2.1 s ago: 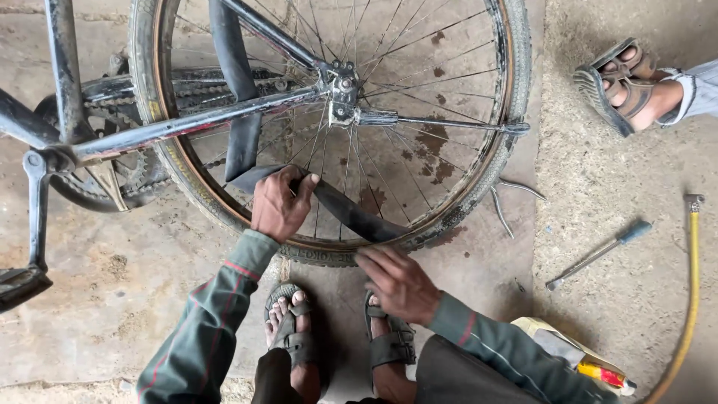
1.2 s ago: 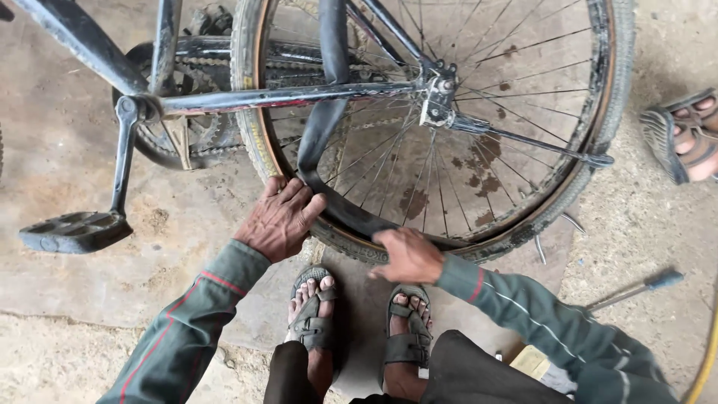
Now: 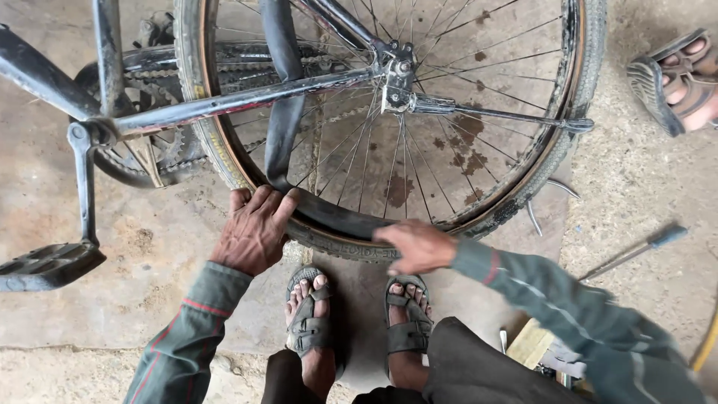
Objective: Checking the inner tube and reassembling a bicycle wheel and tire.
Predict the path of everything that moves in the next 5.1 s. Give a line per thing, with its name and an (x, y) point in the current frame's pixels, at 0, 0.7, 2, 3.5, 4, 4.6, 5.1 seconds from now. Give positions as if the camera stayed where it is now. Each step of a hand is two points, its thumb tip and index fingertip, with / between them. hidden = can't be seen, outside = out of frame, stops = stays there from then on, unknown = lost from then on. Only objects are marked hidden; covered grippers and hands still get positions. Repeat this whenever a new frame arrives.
black rubber inner tube: (278, 168) (285, 150) (295, 146) (346, 189) (389, 214) (411, 205) (411, 206)
spoked rear bicycle wheel with tire: (393, 76) (384, 69) (385, 81) (401, 75) (409, 81) (386, 76) (391, 78)
left hand: (283, 225)/(296, 191) (312, 247)/(317, 229) (251, 177)/(256, 183) (283, 225)/(318, 220) (267, 234)/(305, 220) (276, 244)/(312, 228) (271, 245)/(318, 225)
right hand: (387, 272)/(376, 237) (375, 262)/(384, 243) (388, 269)/(386, 249) (371, 274)/(377, 243) (393, 271)/(390, 243) (296, 264)/(283, 217) (384, 269)/(355, 236)

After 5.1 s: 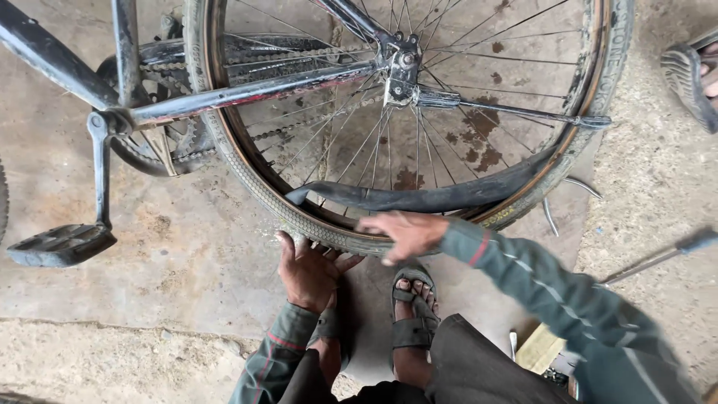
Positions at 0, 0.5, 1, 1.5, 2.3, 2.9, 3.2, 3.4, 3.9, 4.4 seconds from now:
black rubber inner tube: (421, 200) (429, 204) (418, 199) (407, 199) (407, 203) (406, 206) (388, 221) (341, 221) (360, 216) hidden
spoked rear bicycle wheel with tire: (404, 67) (405, 67) (397, 67) (392, 66) (398, 75) (394, 71) (397, 65) (391, 67) (420, 69) (400, 67)
left hand: (278, 232)/(326, 215) (282, 241)/(317, 220) (278, 241)/(331, 227) (275, 238)/(320, 221) (272, 229)/(319, 222) (398, 222)/(399, 202) (407, 259)/(405, 223) (391, 252)/(396, 233) (429, 254)/(427, 240) (383, 245)/(384, 233)
right hand: (392, 262)/(363, 228) (318, 257)/(324, 214) (303, 256)/(283, 203) (514, 230)/(496, 217) (516, 236)/(496, 224) (480, 214)/(481, 206) (488, 241)/(483, 216) (484, 237)/(475, 227) (466, 257)/(457, 233) (460, 244)/(450, 226)

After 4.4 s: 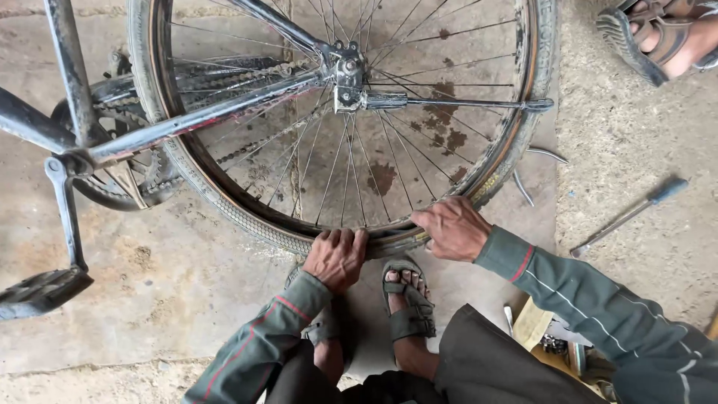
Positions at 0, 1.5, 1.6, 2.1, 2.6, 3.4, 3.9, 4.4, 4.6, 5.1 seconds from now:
spoked rear bicycle wheel with tire: (343, 74) (345, 93) (348, 95) (343, 82) (348, 85) (358, 83) (348, 77) (345, 85) (347, 84) (337, 88)
left hand: (360, 249)/(358, 237) (483, 218)/(479, 192) (492, 213)/(482, 190) (481, 230)/(462, 206) (476, 240)/(451, 212) (419, 265)/(410, 230) (399, 238)/(400, 222) (425, 242)/(415, 232) (424, 242)/(416, 230) (426, 238)/(420, 226)
right hand: (435, 236)/(422, 219) (475, 205)/(482, 191) (480, 205)/(483, 191) (492, 209)/(480, 183) (481, 220)/(477, 212) (464, 199)/(502, 183) (453, 223)/(496, 202) (462, 209)/(465, 203) (465, 205)/(467, 198) (503, 161)/(481, 165)

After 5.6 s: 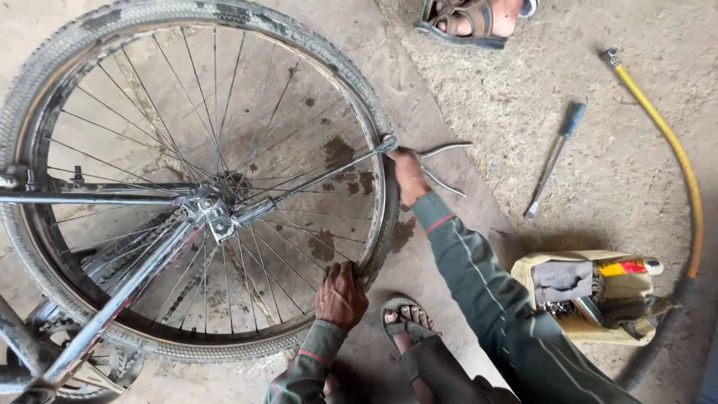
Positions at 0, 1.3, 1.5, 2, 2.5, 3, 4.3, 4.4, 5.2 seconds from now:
spoked rear bicycle wheel with tire: (206, 193) (209, 183) (218, 185) (211, 202) (214, 192) (218, 192) (218, 193) (218, 200) (220, 176)
left hand: (362, 278)/(352, 269) (367, 271)/(359, 260) (386, 234)/(377, 223) (360, 310)/(350, 285) (353, 322)/(343, 292) (375, 296)/(360, 274) (384, 285)/(372, 258) (380, 301)/(362, 268) (387, 262)/(380, 228)
right hand: (390, 143)/(382, 149) (346, 31)/(350, 43) (427, 117)/(429, 111) (382, 235)/(383, 229) (377, 257)/(379, 244) (389, 210)/(387, 206) (407, 174)/(396, 191) (405, 173)/(396, 191) (406, 194)/(392, 199)

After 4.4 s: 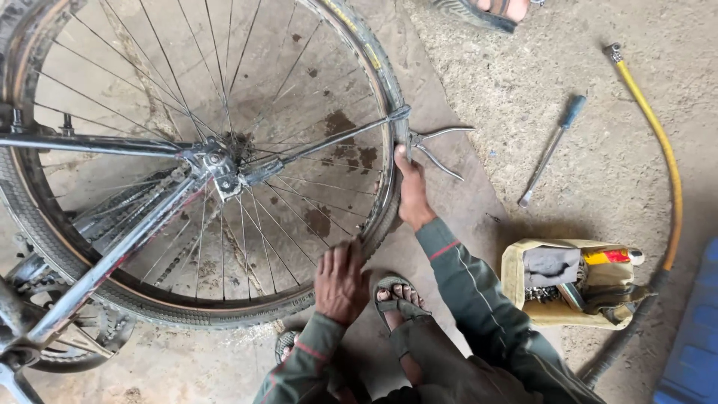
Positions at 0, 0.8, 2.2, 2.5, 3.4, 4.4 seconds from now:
spoked rear bicycle wheel with tire: (211, 159) (214, 136) (218, 160) (220, 153) (231, 157) (215, 156)
silver metal tire lever: (507, 310) (507, 310) (526, 310) (491, 291) (366, 214) (410, 236)
left hand: (371, 271)/(355, 237) (379, 233)/(374, 199) (351, 285)/(343, 257) (343, 282)/(332, 260) (349, 291)/(344, 265) (351, 281)/(343, 258)
right hand: (401, 147)/(390, 166) (400, 168)/(386, 174) (506, 297)/(508, 282) (485, 295)/(482, 278) (371, 240)/(385, 242) (413, 240)/(401, 229)

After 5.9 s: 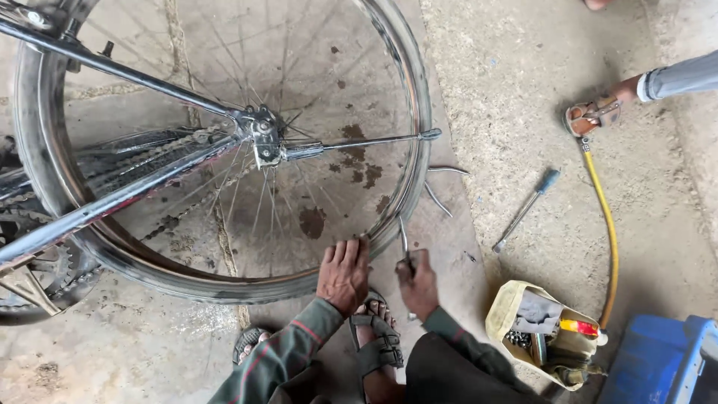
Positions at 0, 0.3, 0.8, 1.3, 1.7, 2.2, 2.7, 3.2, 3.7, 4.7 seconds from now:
spoked rear bicycle wheel with tire: (245, 130) (242, 130) (252, 125) (256, 132) (261, 138) (263, 150) (269, 144) (236, 145) (275, 149) (268, 158)
silver metal tire lever: (407, 265) (441, 200) (381, 175) (365, 179) (366, 199) (421, 256) (435, 255) (385, 257) (406, 186) (410, 271)
left hand: (368, 271)/(360, 241) (371, 259)/(363, 231) (365, 261)/(364, 237) (368, 261)/(366, 237) (370, 262)/(367, 246) (364, 265)/(367, 240) (339, 283)/(334, 254) (354, 264)/(345, 241) (350, 272)/(349, 251) (354, 276)/(353, 253)
right hand: (404, 264)/(411, 261) (431, 212)/(418, 199) (385, 213)/(386, 206) (363, 212)/(373, 210) (363, 225)/(382, 225) (396, 260)/(399, 242) (424, 253)/(421, 242) (383, 270)/(384, 257) (386, 201)/(393, 200) (414, 283)/(409, 262)

